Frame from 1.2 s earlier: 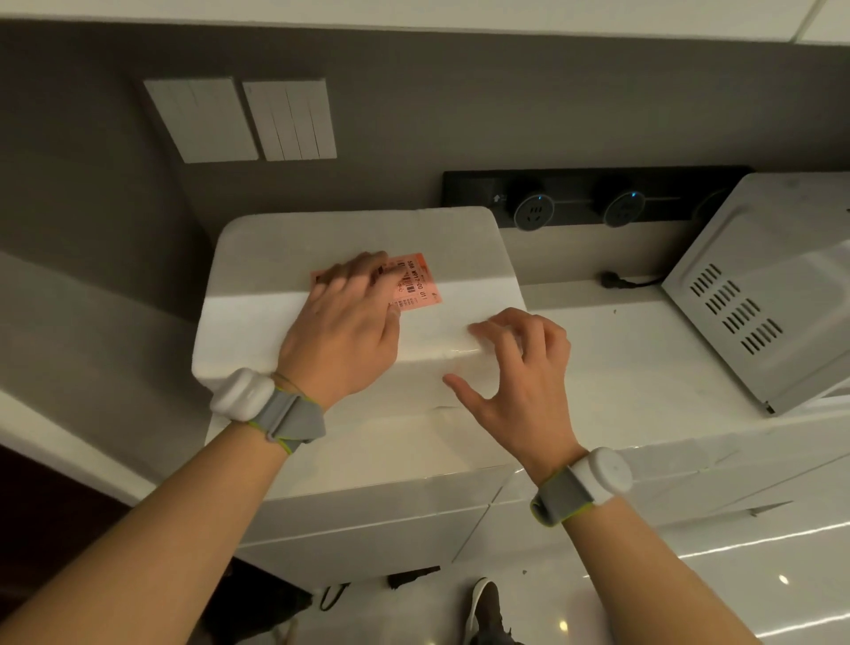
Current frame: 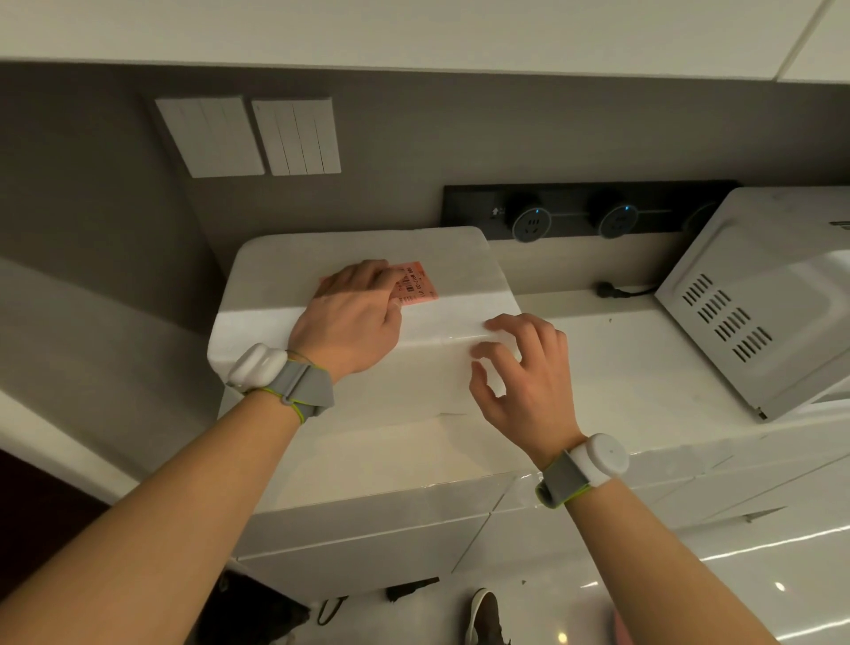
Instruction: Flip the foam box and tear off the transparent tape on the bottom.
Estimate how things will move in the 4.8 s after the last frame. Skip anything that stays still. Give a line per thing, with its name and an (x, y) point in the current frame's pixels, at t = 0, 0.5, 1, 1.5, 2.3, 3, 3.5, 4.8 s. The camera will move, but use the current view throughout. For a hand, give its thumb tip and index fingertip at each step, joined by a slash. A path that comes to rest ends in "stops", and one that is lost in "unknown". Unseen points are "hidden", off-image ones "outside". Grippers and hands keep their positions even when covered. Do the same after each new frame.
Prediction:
strip of transparent tape: (446, 339) (456, 337) (461, 279) (467, 269) (352, 505) (364, 514) (357, 511) (369, 518)
left hand: (388, 302)/(393, 273) (390, 301)/(396, 272) (392, 300)/(396, 270) (397, 286)/(411, 330) (366, 474)/(350, 450) (358, 494)/(358, 446) (348, 463)/(355, 426) (356, 501)/(361, 454)
right hand: (482, 356)/(484, 351) (503, 339)/(499, 335) (511, 255)/(507, 246) (527, 235)/(521, 236) (395, 526)/(389, 518) (401, 528)/(409, 515) (383, 534)/(392, 526) (388, 530)/(399, 533)

